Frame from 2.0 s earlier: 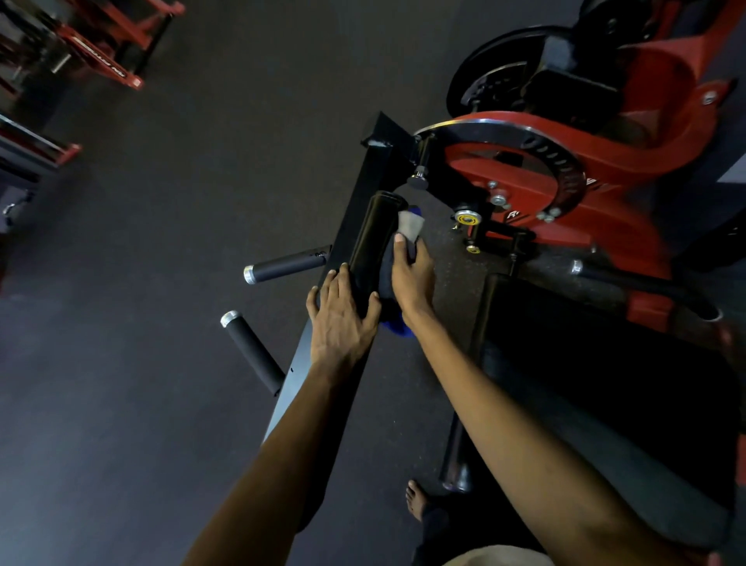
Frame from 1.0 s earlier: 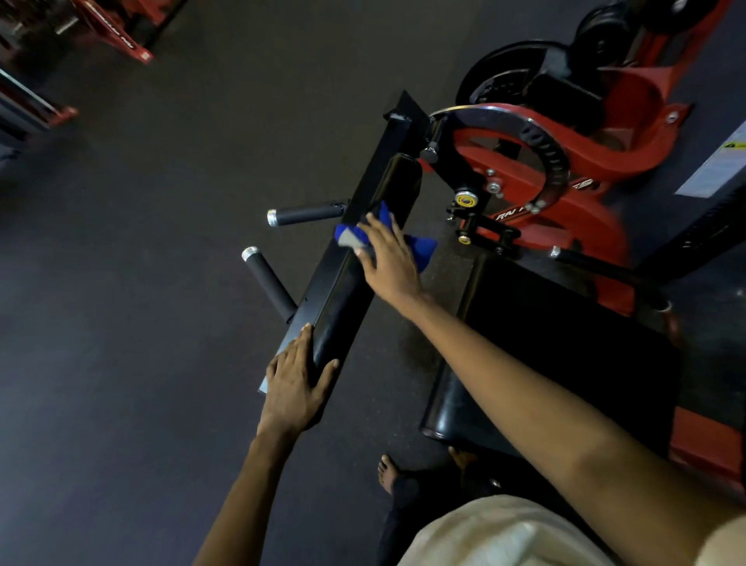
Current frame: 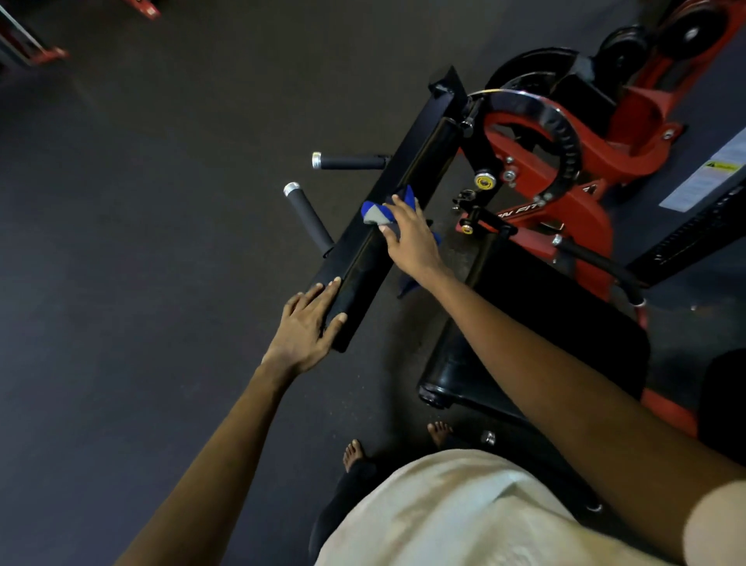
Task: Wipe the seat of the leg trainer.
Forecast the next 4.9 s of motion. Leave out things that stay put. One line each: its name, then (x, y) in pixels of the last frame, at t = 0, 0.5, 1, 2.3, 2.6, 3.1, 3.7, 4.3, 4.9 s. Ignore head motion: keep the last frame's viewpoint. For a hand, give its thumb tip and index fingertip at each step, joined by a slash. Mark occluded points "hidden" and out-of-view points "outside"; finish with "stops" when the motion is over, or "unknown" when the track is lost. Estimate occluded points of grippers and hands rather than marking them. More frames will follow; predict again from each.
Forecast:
blue and grey cleaning cloth: (394, 218) (361, 274) (335, 331) (387, 298) (402, 254) (426, 203) (447, 143) (433, 184) (309, 130)
left hand: (338, 313)/(335, 282) (309, 310)/(318, 287) (308, 303)/(318, 286) (355, 308)/(351, 272) (360, 301)/(354, 264) (390, 260)/(384, 216) (391, 254)/(383, 212) (359, 235)/(353, 212) (102, 164)/(88, 150)
right hand: (384, 229)/(389, 207) (351, 287)/(361, 259) (331, 347)/(339, 314) (392, 266)/(390, 266) (401, 250)/(408, 245) (424, 204)/(434, 194) (434, 143)/(450, 126) (429, 136)/(430, 139) (244, 84)/(268, 81)

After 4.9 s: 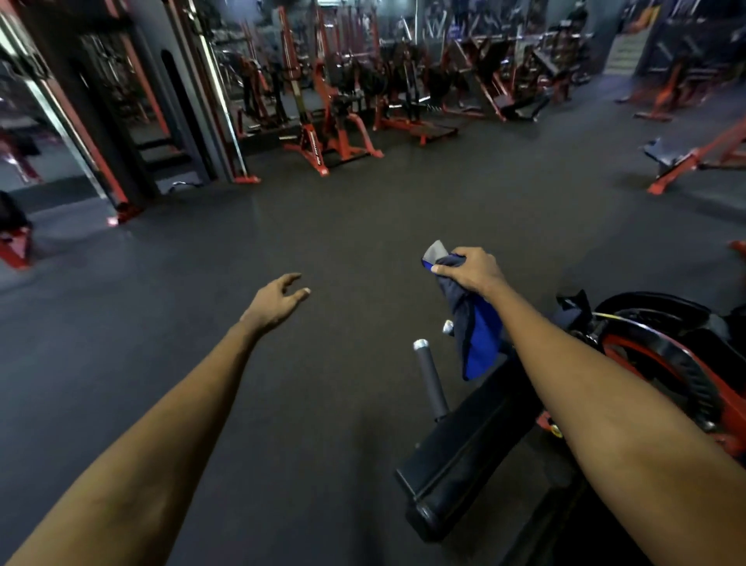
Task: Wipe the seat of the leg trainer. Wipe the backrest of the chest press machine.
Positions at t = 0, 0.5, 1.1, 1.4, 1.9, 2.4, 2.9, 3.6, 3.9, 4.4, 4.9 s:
blue and grey cleaning cloth: (469, 313) (379, 226) (329, 159) (320, 142) (316, 120) (319, 104) (319, 97) (325, 86) (329, 83) (329, 75) (337, 74)
left hand: (310, 290)/(301, 276) (215, 201)/(216, 191) (221, 149)/(222, 141) (229, 132)/(229, 126) (244, 108)/(244, 103) (265, 93)/(265, 88) (272, 87)/(272, 83) (287, 78)/(287, 75) (292, 73)/(291, 70) (298, 68)/(298, 65) (307, 66)/(307, 63)
right hand: (433, 269)/(448, 270) (343, 185)/(358, 183) (304, 130)/(318, 132) (300, 116)/(313, 117) (299, 97)/(310, 98) (307, 87)/(315, 87) (309, 83)/(314, 83) (317, 74)/(322, 74) (320, 70)/(326, 70) (322, 65)/(327, 65) (331, 63)/(335, 63)

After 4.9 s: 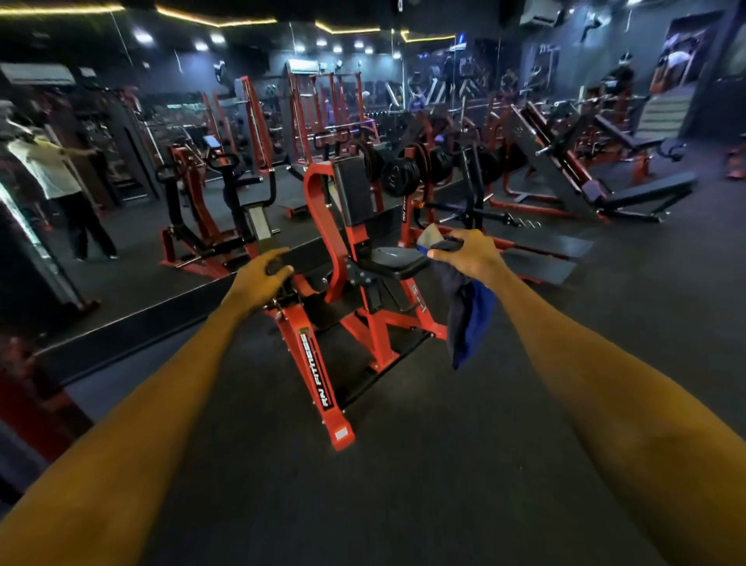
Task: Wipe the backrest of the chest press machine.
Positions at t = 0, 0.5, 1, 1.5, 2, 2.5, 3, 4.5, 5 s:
blue and grey cleaning cloth: (464, 300) (425, 222) (416, 193) (393, 185) (362, 174) (366, 185) (367, 181) (355, 163) (351, 164)
left hand: (294, 267)/(292, 250) (326, 206)/(323, 195) (340, 181)/(337, 174) (340, 172)/(336, 164) (343, 165)/(338, 161) (345, 166)/(335, 159) (344, 167)/(333, 160) (350, 186)/(333, 177) (350, 194)/(334, 181)
right hand: (427, 250)/(441, 241) (405, 198)/(413, 196) (398, 175)/(403, 174) (378, 167)/(383, 164) (355, 163)/(359, 156) (362, 176)/(365, 172) (360, 180)/(364, 173) (346, 166)/(344, 157) (343, 167)/(343, 158)

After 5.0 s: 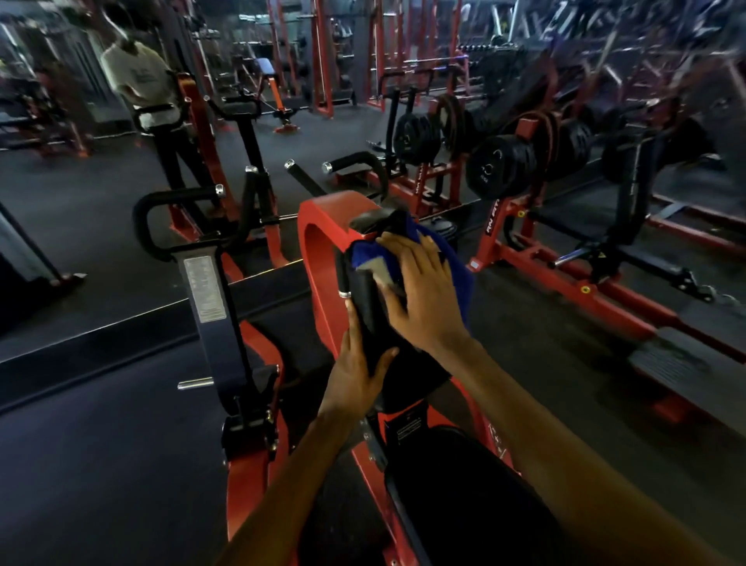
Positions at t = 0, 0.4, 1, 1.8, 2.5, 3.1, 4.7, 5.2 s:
blue and grey cleaning cloth: (414, 265) (422, 270) (407, 273) (389, 297) (396, 320) (406, 371) (401, 370) (408, 378)
left hand: (394, 349)/(348, 301) (377, 346)/(348, 299) (330, 309)/(334, 290) (336, 261)/(353, 253) (341, 251)/(355, 236) (373, 284)/(358, 242) (366, 288)/(355, 240) (365, 289)/(355, 241)
right hand: (383, 272)/(389, 236) (408, 260)/(422, 236) (383, 293)/(394, 248) (362, 307)/(355, 268) (367, 338)/(350, 301) (386, 399)/(361, 366) (377, 389)/(360, 349) unknown

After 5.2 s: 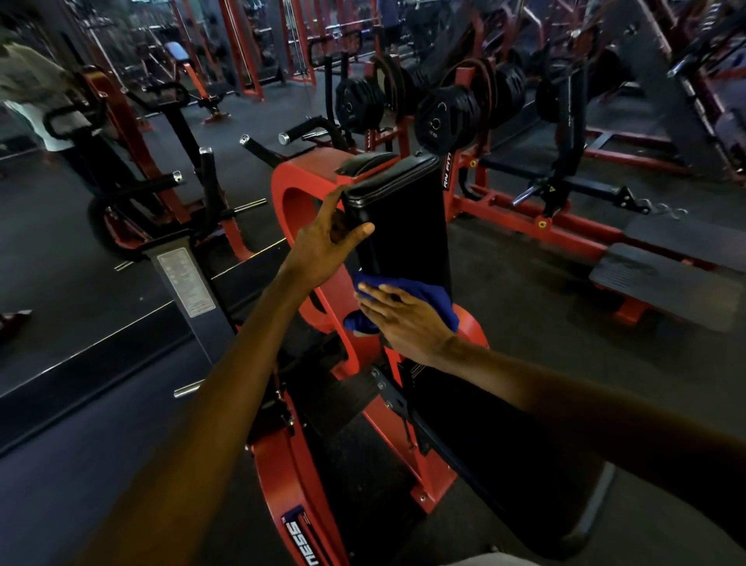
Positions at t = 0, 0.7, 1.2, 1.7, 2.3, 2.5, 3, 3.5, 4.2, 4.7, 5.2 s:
blue and grey cleaning cloth: (417, 311) (428, 320) (426, 317) (412, 342) (413, 333) (420, 333) (442, 292) (451, 294) (449, 221) (430, 198) (411, 243)
left hand: (369, 226)/(348, 184) (381, 246)/(360, 217) (379, 248)/(358, 223) (380, 248)/(361, 223) (386, 245)/(362, 226) (388, 248)/(361, 238) (400, 263)/(357, 246) (395, 272)/(351, 262) (409, 275)/(365, 265) (420, 304)/(379, 305) (429, 317)/(380, 332)

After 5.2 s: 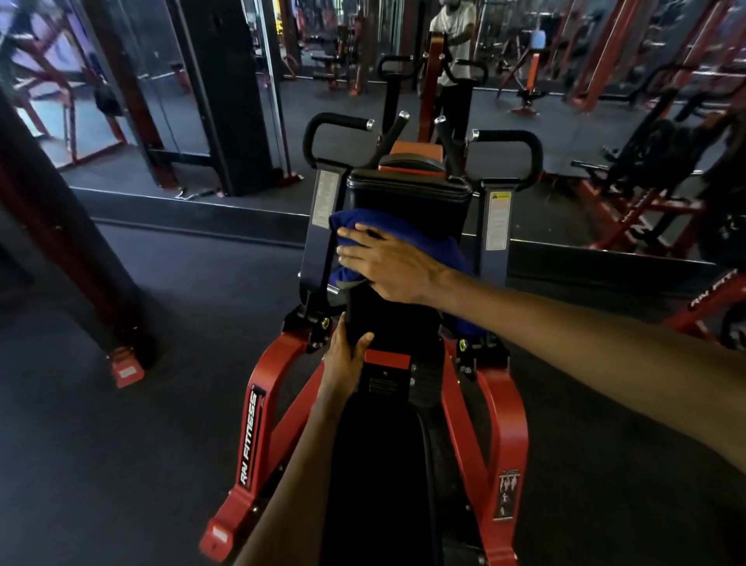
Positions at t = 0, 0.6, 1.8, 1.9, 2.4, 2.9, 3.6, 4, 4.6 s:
blue and grey cleaning cloth: (396, 254) (415, 312) (396, 426) (389, 412) (404, 434) (407, 476) (393, 415) (382, 405) (337, 403)
left hand: (374, 330)/(347, 312) (345, 383)/(337, 371) (338, 452)/(321, 429) (337, 452)/(319, 429) (334, 475)/(316, 450) (335, 483)/(313, 458) (324, 501)/(296, 477) (327, 486)/(297, 461) (313, 496)/(295, 469)
right hand: (373, 270)/(346, 242) (393, 335)/(377, 308) (389, 443)/(390, 409) (383, 432)/(387, 399) (404, 457)/(411, 426) (407, 501)/(416, 463) (372, 427)/(386, 406) (380, 421)/(389, 399) (324, 416)/(336, 397)

